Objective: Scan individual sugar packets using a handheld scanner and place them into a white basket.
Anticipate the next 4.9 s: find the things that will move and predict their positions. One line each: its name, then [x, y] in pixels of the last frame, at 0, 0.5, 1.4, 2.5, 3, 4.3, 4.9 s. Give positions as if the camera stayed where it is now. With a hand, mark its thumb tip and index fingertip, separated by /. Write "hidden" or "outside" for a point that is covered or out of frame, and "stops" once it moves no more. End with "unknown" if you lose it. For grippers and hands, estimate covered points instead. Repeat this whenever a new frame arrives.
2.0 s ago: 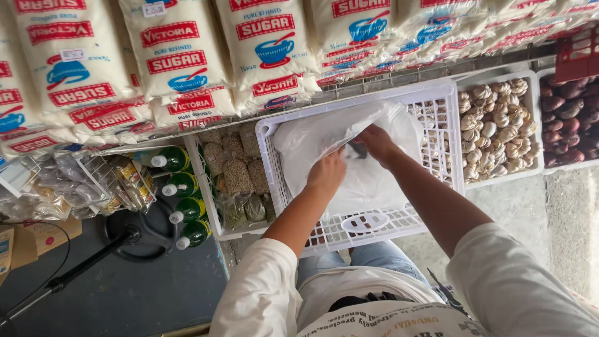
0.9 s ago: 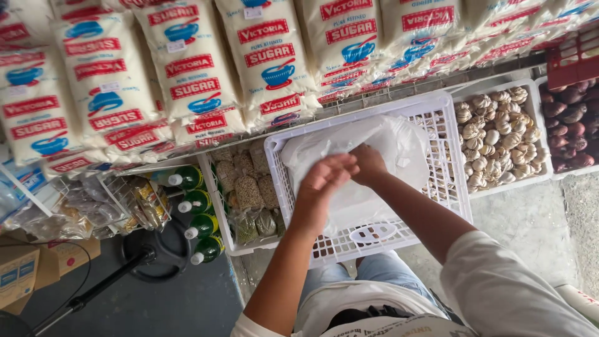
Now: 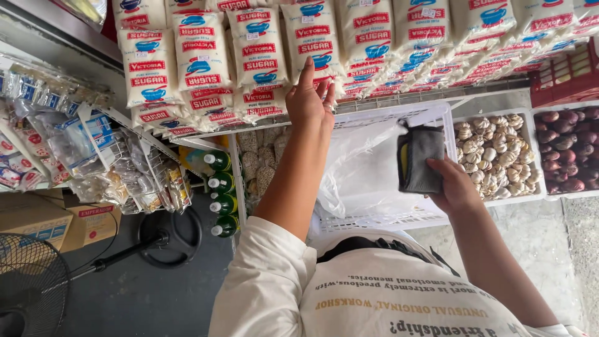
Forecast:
dark gray folded cloth: [421, 159] [429, 154] [428, 137] [372, 117] [367, 172] [402, 181] [403, 157]
Victoria sugar packet: [314, 42] [315, 35] [344, 106] [372, 163] [351, 108] [378, 144] [353, 136]
left hand: [309, 60]/[310, 74] [307, 42]/[313, 56] [346, 138]/[340, 104] [317, 115]/[374, 103] [313, 99]/[353, 88] [355, 124]/[323, 112] [342, 130]/[344, 118]
right hand: [433, 160]/[423, 155] [440, 148]/[431, 139] [443, 137]/[433, 129] [382, 145]/[360, 115] [389, 184]/[365, 164] [394, 138]/[370, 134] [391, 154]/[384, 149]

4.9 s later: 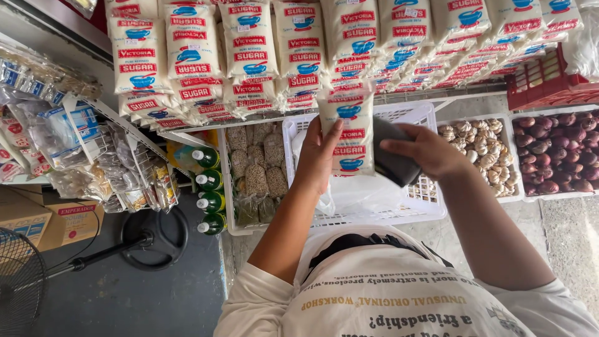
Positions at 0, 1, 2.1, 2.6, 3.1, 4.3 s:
Victoria sugar packet: [347, 129] [344, 133] [344, 172] [330, 160] [371, 165] hidden
white plastic bag: [360, 185] [360, 185] [360, 185] [360, 185] [355, 172] [348, 168]
left hand: [337, 123]/[338, 112] [337, 138]/[338, 126] [325, 167]/[326, 173] [318, 151]/[314, 158] [327, 145]/[323, 155] [329, 178]/[330, 166]

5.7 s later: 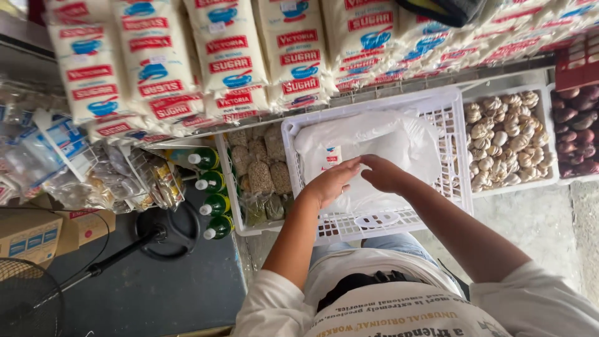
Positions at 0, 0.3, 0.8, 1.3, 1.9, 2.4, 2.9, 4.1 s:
dark gray folded cloth: [445, 9] [445, 9] [445, 9] outside outside outside outside [457, 135]
Victoria sugar packet: [298, 42] [298, 42] [298, 42] [300, 15] [297, 7] [303, 42] [313, 72] [350, 98]
left hand: [356, 167]/[361, 158] [313, 116]/[332, 106] [272, 78]/[292, 71] [299, 60]/[301, 61] [303, 37]/[303, 37] [316, 61]/[308, 42] [320, 114]/[300, 37] [313, 93]/[328, 40]
right hand: [364, 171]/[358, 156] [363, 134]/[355, 116] [331, 39]/[327, 11] outside outside outside outside [475, 117]/[472, 84]

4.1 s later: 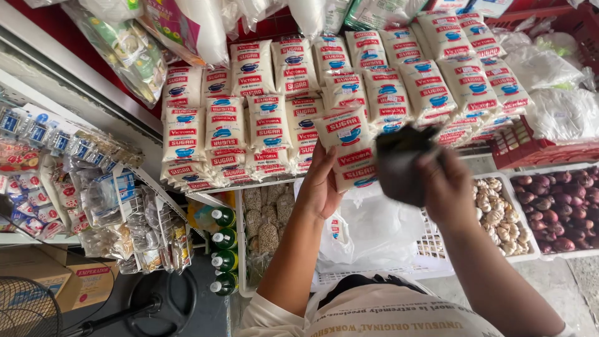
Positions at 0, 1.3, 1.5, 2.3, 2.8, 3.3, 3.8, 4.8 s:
dark gray folded cloth: [406, 165] [385, 203] [388, 164] [406, 82] stops
Victoria sugar packet: [349, 148] [343, 166] [334, 166] [361, 173] [370, 201] [362, 237] [355, 242] [350, 237]
white plastic bag: [370, 229] [370, 229] [370, 229] [370, 229] [370, 229] [370, 229] [361, 226] [359, 224]
left hand: [329, 148]/[335, 126] [326, 157]/[324, 145] [318, 160]/[317, 148] [339, 167]/[338, 156] [360, 198]/[355, 185] [364, 240]/[343, 227] [349, 247]/[346, 247] [338, 213]/[341, 226]
right hand: [419, 163]/[415, 147] [374, 183]/[363, 182] [384, 154]/[380, 150] [380, 162]/[367, 158] [380, 203]/[374, 195] [368, 236]/[363, 234] [355, 238]/[358, 234] [354, 240]/[350, 227]

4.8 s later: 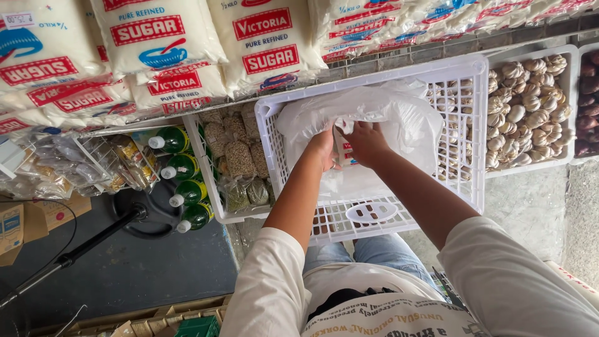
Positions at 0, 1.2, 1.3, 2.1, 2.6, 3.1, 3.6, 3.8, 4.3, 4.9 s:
dark gray folded cloth: hidden hidden hidden outside outside outside outside outside [289, 82] [399, 145]
white plastic bag: [360, 136] [359, 156] stops
left hand: [333, 116]/[337, 127] [343, 129]/[339, 132] [344, 128]/[351, 136] outside outside outside [337, 54]/outside [290, 43]/outside [183, 40]/outside [277, 78]/[309, 41]
right hand: [354, 147]/[349, 130] [370, 142]/[357, 141] [381, 151]/[364, 147] outside outside outside outside outside [340, 137]/[291, 90] [443, 135]/[417, 123]

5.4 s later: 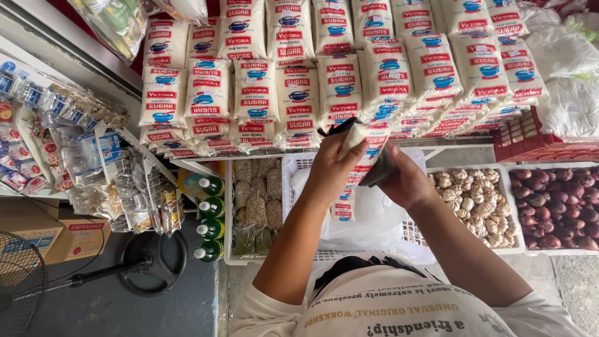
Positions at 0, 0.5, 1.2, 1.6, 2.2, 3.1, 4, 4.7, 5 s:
dark gray folded cloth: [376, 164] [391, 158] [337, 155] [355, 206] [402, 62] [417, 85] hidden hidden hidden
Victoria sugar packet: [365, 150] [364, 150] [342, 189] [326, 162] [320, 173] [351, 189] [354, 212] [355, 211] [356, 207]
white plastic bag: [354, 208] [354, 208] [354, 208] [354, 208] [354, 208] [354, 208] [354, 208] [344, 186] [345, 184]
left hand: [364, 141]/[366, 132] [354, 153]/[336, 126] [307, 149]/[339, 141] [283, 150]/[321, 136] [276, 157]/[311, 143] [337, 176]/[340, 173] [343, 198]/[345, 200] [355, 203]/[349, 206] [333, 219]/[327, 217]
right hand: [395, 144]/[369, 133] [365, 162]/[372, 143] [353, 186]/[332, 170] [381, 216]/[356, 213] [420, 43]/[416, 35] [355, 189]/[350, 176] [356, 208]/[353, 204] [360, 196]/[358, 194] [359, 193]/[362, 190]

